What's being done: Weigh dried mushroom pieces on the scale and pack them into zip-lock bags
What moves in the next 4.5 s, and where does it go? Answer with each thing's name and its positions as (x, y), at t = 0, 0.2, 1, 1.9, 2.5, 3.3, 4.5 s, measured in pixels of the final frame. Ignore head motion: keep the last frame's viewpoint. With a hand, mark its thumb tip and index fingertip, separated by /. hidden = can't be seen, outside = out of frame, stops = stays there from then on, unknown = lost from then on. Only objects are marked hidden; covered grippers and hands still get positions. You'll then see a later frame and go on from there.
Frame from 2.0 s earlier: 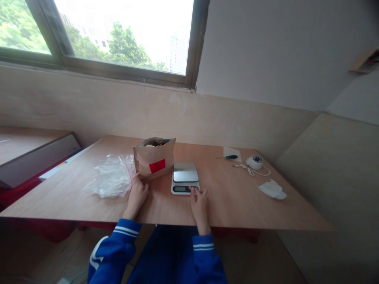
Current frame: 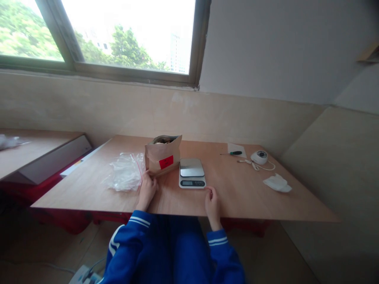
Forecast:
brown paper pouch with red label: (163, 157) (163, 157) (161, 161) (163, 165) (169, 166) (166, 166) (166, 168)
pale round dried mushroom piece: hidden hidden hidden (170, 162) (201, 148) (186, 166) (186, 166)
right hand: (209, 191)/(205, 189) (209, 189)/(205, 187) (170, 148)/(171, 153) (174, 165)/(173, 159) (201, 151)/(205, 150) (186, 158)/(182, 158) (180, 171)/(175, 172)

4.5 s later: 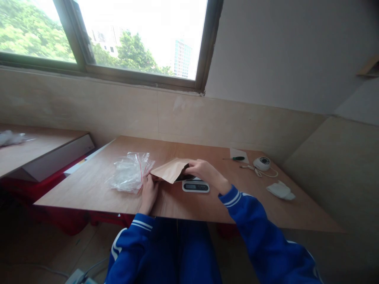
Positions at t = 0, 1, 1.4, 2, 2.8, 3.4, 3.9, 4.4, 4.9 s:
brown paper pouch with red label: (171, 170) (174, 169) (174, 169) (168, 170) (167, 166) (169, 162) (166, 154) (167, 153) (171, 151)
long tan dried mushroom piece: hidden hidden hidden hidden hidden (191, 148) (194, 174) stops
right hand: (186, 174)/(181, 175) (204, 166)/(205, 170) (211, 154)/(207, 153) (188, 166)/(184, 161) (189, 156)/(186, 155) (196, 151)/(196, 148) (198, 168)/(199, 170) (195, 169)/(196, 171) (219, 186)/(216, 185)

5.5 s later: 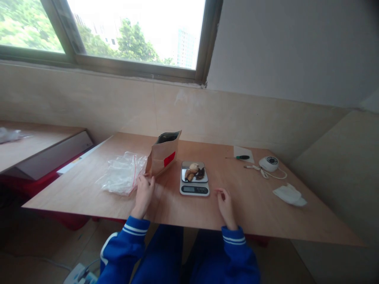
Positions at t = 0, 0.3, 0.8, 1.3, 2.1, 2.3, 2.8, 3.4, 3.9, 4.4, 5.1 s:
clear zip-lock bag: hidden (125, 172) (123, 171) (157, 175) (170, 191) (174, 193) (159, 189) (163, 186) (165, 186) stops
dark dried mushroom pieces: (200, 174) (200, 174) (200, 174) (200, 174) (200, 174) (200, 174) (200, 174) (201, 174) (201, 175) (203, 175) (190, 183)
long tan dried mushroom piece: (191, 177) (191, 177) (191, 177) (191, 177) (191, 177) (191, 177) (191, 177) (193, 174) (197, 174) (199, 172) (182, 178)
left hand: (153, 178)/(150, 176) (138, 177)/(139, 171) (130, 180)/(130, 181) (163, 195)/(162, 192) (161, 203)/(165, 190) (173, 204)/(177, 190) (148, 193)/(152, 186) (154, 191)/(155, 185) (156, 190)/(157, 185) (159, 191)/(160, 184) (162, 190)/(162, 183)
right hand: (219, 192)/(215, 191) (218, 192)/(214, 191) (218, 192)/(214, 191) (195, 193)/(189, 188) (184, 195)/(181, 203) (182, 197)/(178, 204) (184, 195)/(178, 197) (188, 174)/(201, 167) (194, 175)/(199, 174) (194, 174)/(199, 169) (178, 187)/(179, 172)

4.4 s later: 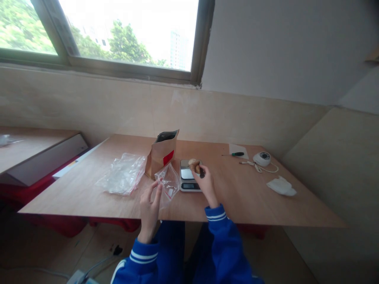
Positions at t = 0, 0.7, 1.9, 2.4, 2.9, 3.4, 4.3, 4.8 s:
clear zip-lock bag: (168, 183) (168, 182) (166, 182) (165, 183) (171, 185) (176, 203) (180, 199) (180, 204)
pale round dried mushroom piece: (193, 162) (193, 162) (191, 163) (193, 164) (171, 189) (175, 204) (173, 197) (177, 202)
dark dried mushroom pieces: (201, 172) (189, 178) (170, 188) (168, 189) (176, 190) (184, 211) (178, 208) (182, 208)
long tan dried mushroom piece: (197, 169) (182, 175) (166, 189) (164, 190) hidden hidden hidden hidden
left hand: (161, 188)/(161, 182) (163, 187)/(162, 181) (157, 186)/(159, 178) (155, 187)/(158, 180) (161, 185)/(162, 177) (173, 192)/(180, 186) (163, 186)/(171, 186) (154, 188)/(162, 189)
right hand: (193, 171)/(197, 166) (179, 183)/(179, 169) (191, 164)/(188, 159) (193, 165)/(194, 163) (187, 171)/(182, 168) (190, 184)/(187, 181) (202, 188)/(191, 185) (203, 189)/(198, 188)

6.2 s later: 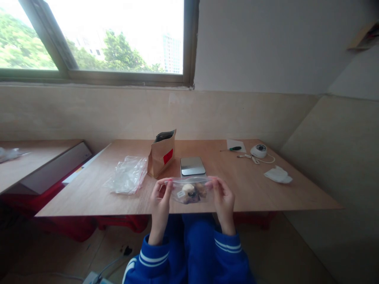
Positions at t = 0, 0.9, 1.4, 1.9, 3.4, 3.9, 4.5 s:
clear zip-lock bag: (191, 191) (191, 190) (189, 195) (189, 195) (190, 199) (189, 198) (186, 200)
pale round dried mushroom piece: (188, 188) (188, 188) (188, 191) (187, 193) (187, 195) (186, 194) (181, 197)
dark dried mushroom pieces: (192, 196) (195, 195) (194, 198) (194, 199) (194, 203) (193, 202) (188, 203)
left hand: (171, 182)/(171, 181) (170, 182)/(172, 182) (169, 185)/(169, 186) (167, 185)/(169, 186) (173, 189)/(173, 187) (172, 190)/(173, 189) (169, 192)/(170, 191)
right hand: (214, 180)/(209, 180) (214, 180)/(209, 180) (214, 182)/(210, 184) (211, 181)/(207, 183) (205, 185)/(204, 188) (206, 186)/(204, 186) (199, 190)/(196, 191)

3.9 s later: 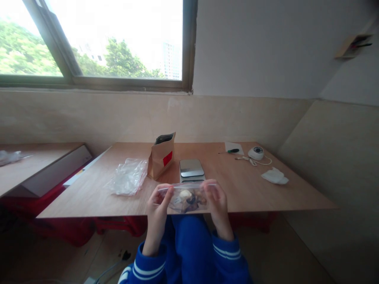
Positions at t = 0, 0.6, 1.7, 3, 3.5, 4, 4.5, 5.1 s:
left hand: (171, 190)/(172, 189) (168, 192)/(170, 191) (170, 191)/(170, 191) (181, 194)/(183, 194) (181, 193)/(182, 194) (184, 195)/(184, 195) stops
right hand: (204, 186)/(202, 186) (197, 189)/(194, 191) (200, 189)/(198, 190) (200, 191)/(198, 194) (200, 190)/(198, 191) (192, 193)/(190, 194) (192, 192)/(189, 193) (188, 193)/(187, 195)

